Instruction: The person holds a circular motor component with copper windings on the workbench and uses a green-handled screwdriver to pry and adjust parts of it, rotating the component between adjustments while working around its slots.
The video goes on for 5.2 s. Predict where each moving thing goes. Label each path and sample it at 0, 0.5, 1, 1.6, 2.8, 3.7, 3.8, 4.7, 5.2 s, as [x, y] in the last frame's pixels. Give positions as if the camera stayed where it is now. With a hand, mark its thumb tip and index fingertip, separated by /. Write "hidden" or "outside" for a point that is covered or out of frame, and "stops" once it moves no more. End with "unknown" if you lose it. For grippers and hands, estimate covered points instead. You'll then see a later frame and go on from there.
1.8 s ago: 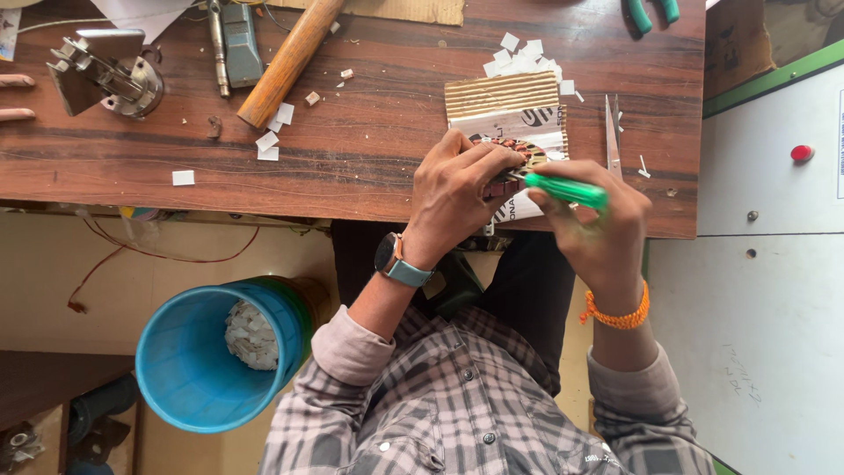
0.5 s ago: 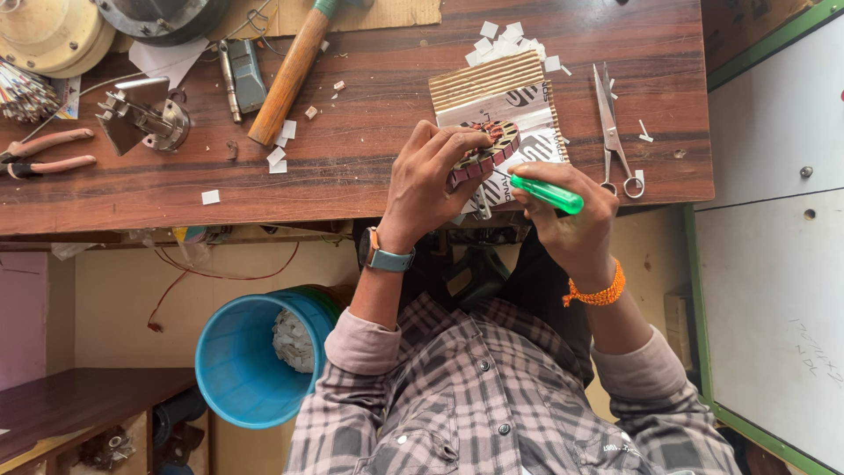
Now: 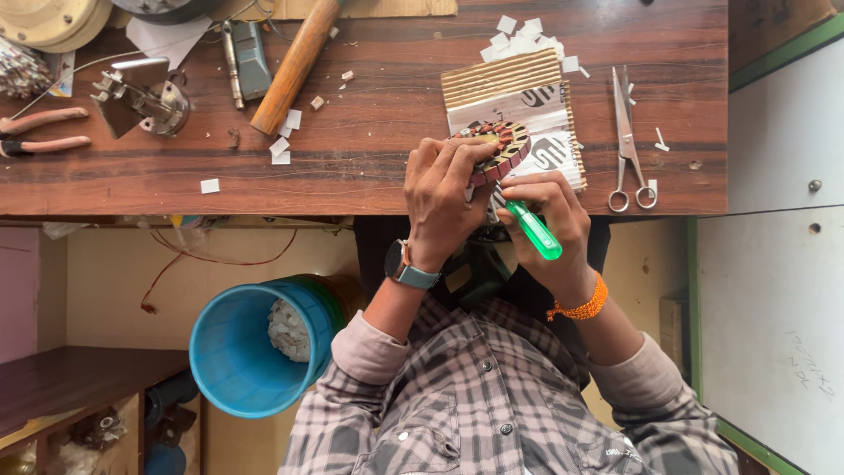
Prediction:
green-handled screwdriver: [526, 222] [559, 215] [558, 207] [547, 222] [556, 156] [617, 187] [612, 183] [554, 157] [540, 162]
left hand: [491, 174]/[490, 146] [483, 180]/[475, 152] [490, 179]/[488, 148] [491, 178]/[493, 146] [506, 176]/[504, 144] [477, 187]/[476, 153] [479, 184]/[478, 145] [490, 183]/[499, 148] [485, 180]/[496, 144]
right hand: [496, 204]/[510, 188] [527, 207]/[537, 189] [521, 199]/[534, 177] [512, 208]/[523, 194] [518, 162]/[525, 137] [587, 184]/[595, 164] [581, 181]/[588, 161] [518, 170]/[516, 145] [512, 174]/[515, 150]

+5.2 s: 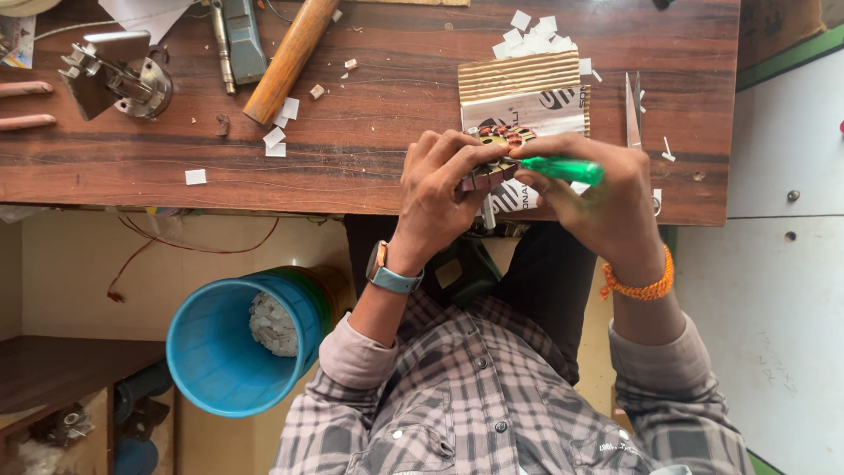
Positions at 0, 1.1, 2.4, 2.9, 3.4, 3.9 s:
round motor stator with copper windings: [492, 158] [481, 153] [488, 154] [488, 157] [481, 155] [469, 126]
green-handled screwdriver: [551, 168] [544, 219] [538, 207] [518, 231] [554, 213] [544, 159]
printed corrugated cardboard piece: [524, 132] [524, 132] [524, 132] [557, 147] [563, 144] [563, 144]
left hand: [489, 181]/[505, 145] [464, 185]/[476, 148] [484, 174]/[489, 147] [484, 182]/[483, 154] [470, 178]/[483, 148] [462, 143]/[453, 102]
right hand: [521, 178]/[526, 154] [513, 212]/[518, 193] [505, 198]/[513, 180] [497, 217]/[509, 203] [522, 205]/[531, 190] [508, 159]/[519, 136]

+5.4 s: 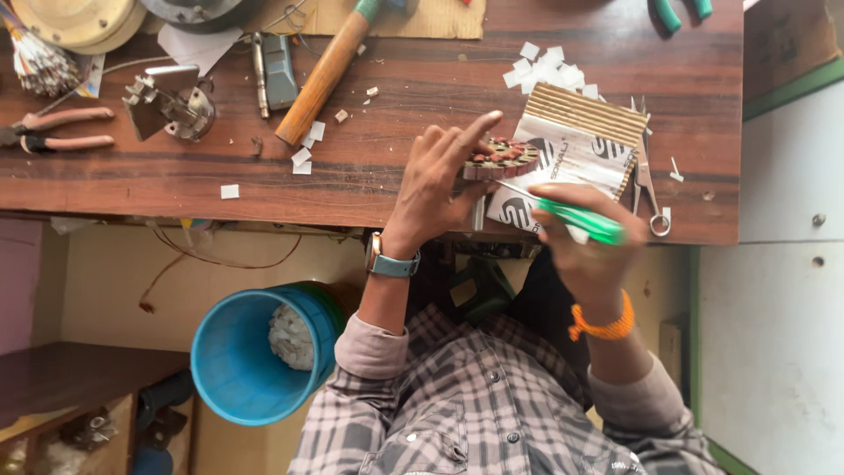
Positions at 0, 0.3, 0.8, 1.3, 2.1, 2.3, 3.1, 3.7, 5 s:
round motor stator with copper windings: [493, 158] [493, 162] [499, 164] [493, 165] [488, 161] [487, 160] [477, 160] [474, 164] [490, 164]
green-handled screwdriver: [564, 211] [597, 190] [565, 184] [620, 200] [550, 199] [542, 210] [532, 202] [569, 196] [554, 172]
left hand: [497, 186]/[492, 114] [491, 186]/[500, 143] [500, 191]/[512, 148] [485, 192]/[492, 158] [493, 186]/[498, 147] [484, 183]/[495, 152] [472, 183]/[475, 152] [472, 190]/[476, 153] [476, 188]/[482, 158]
right hand: [534, 205]/[547, 187] [560, 187]/[574, 163] [530, 187]/[536, 160] [573, 195]/[585, 173] [519, 198]/[524, 176] [512, 205]/[517, 187] [501, 194]/[509, 181] [547, 193]/[549, 174] [530, 179]/[532, 160]

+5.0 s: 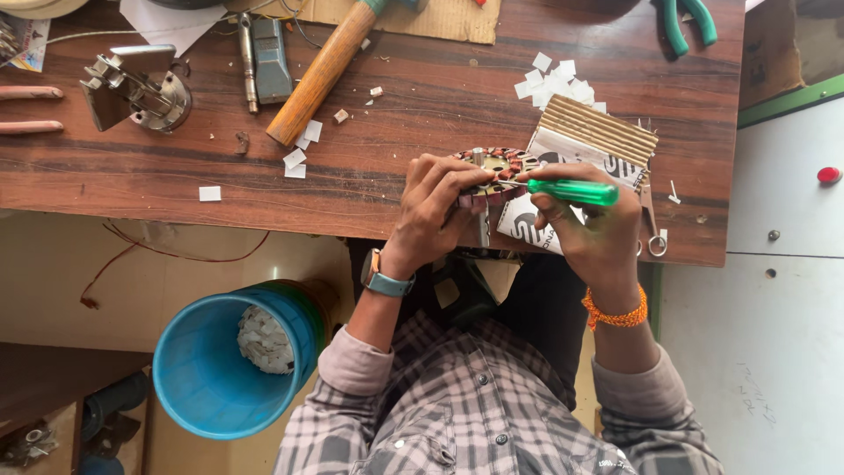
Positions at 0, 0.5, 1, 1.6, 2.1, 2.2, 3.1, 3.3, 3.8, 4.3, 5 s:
round motor stator with copper windings: [496, 175] [488, 173] [489, 171] [499, 173] [497, 172] [496, 173] [482, 171] [485, 170] [483, 167] [472, 170] [490, 166]
green-handled screwdriver: [563, 190] [582, 225] [554, 220] [538, 226] [550, 222] [549, 229] [524, 219] [535, 224] [549, 230] [571, 217] [563, 218]
left hand: [478, 198]/[489, 170] [486, 197]/[489, 162] [478, 190]/[491, 159] [498, 191]/[508, 158] [490, 193]/[500, 164] [485, 192]/[495, 165] [472, 196]/[489, 159] [476, 192]/[495, 157] [471, 189]/[497, 154] [468, 191]/[483, 158] [483, 192]/[497, 154]
right hand: [539, 195]/[541, 175] [555, 223]/[562, 205] [527, 211]/[537, 194] [504, 216]/[521, 197] [516, 211]/[526, 197] [523, 222]/[532, 205] [498, 217]/[504, 195] [501, 212]/[510, 195] [522, 220]/[531, 203] [541, 215]/[547, 198] [532, 214]/[537, 194]

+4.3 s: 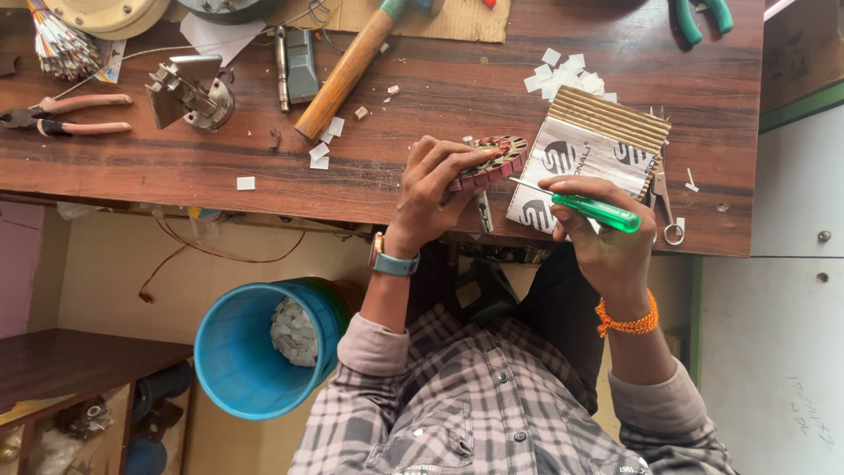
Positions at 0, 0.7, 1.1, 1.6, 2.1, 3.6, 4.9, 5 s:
round motor stator with copper windings: [484, 162] [502, 158] [508, 158] [495, 157] [484, 155] [506, 160] [519, 164] [521, 165]
green-handled screwdriver: [580, 205] [572, 205] [557, 212] [544, 206] [561, 199] [552, 203] [576, 164] [588, 171]
left hand: [482, 184]/[493, 149] [496, 185]/[507, 145] [516, 181]/[518, 147] [498, 175]/[495, 144] [490, 178]/[485, 136] [502, 179]/[513, 147] [514, 189]/[530, 150] [510, 195]/[530, 154]
right hand: [551, 203]/[556, 186] [542, 203]/[546, 182] [525, 199]/[534, 180] [523, 204]/[533, 188] [534, 200]/[542, 180] [527, 198]/[537, 184] [546, 172]/[552, 153] [554, 172]/[558, 155]

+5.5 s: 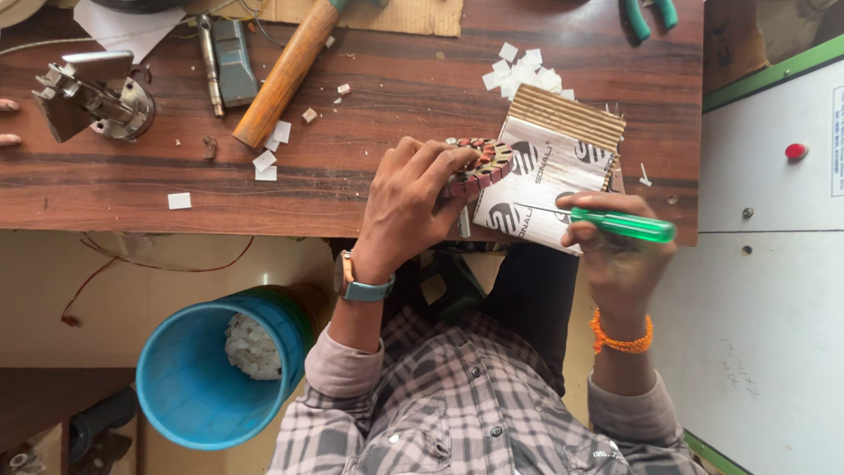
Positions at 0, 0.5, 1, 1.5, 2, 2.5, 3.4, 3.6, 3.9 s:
round motor stator with copper windings: [472, 168] [463, 164] [473, 162] [462, 164] [456, 167] [460, 165] [457, 155] [454, 155] [448, 155]
green-handled screwdriver: [603, 220] [544, 201] [538, 197] [505, 215] [553, 208] [521, 210] [523, 190] [554, 200] [548, 201]
left hand: [470, 193]/[472, 153] [458, 191]/[465, 152] [467, 189]/[477, 148] [454, 188]/[462, 153] [455, 195]/[452, 161] [456, 191]/[466, 153] [441, 180]/[463, 138] [455, 198]/[453, 147] [456, 165]/[449, 142]
right hand: [576, 215]/[582, 198] [512, 200]/[519, 182] [509, 195]/[511, 182] [478, 207]/[485, 195] [524, 206]/[534, 187] [495, 206]/[500, 188] [494, 188]/[499, 174] [529, 196]/[536, 183] [527, 199]/[532, 186]

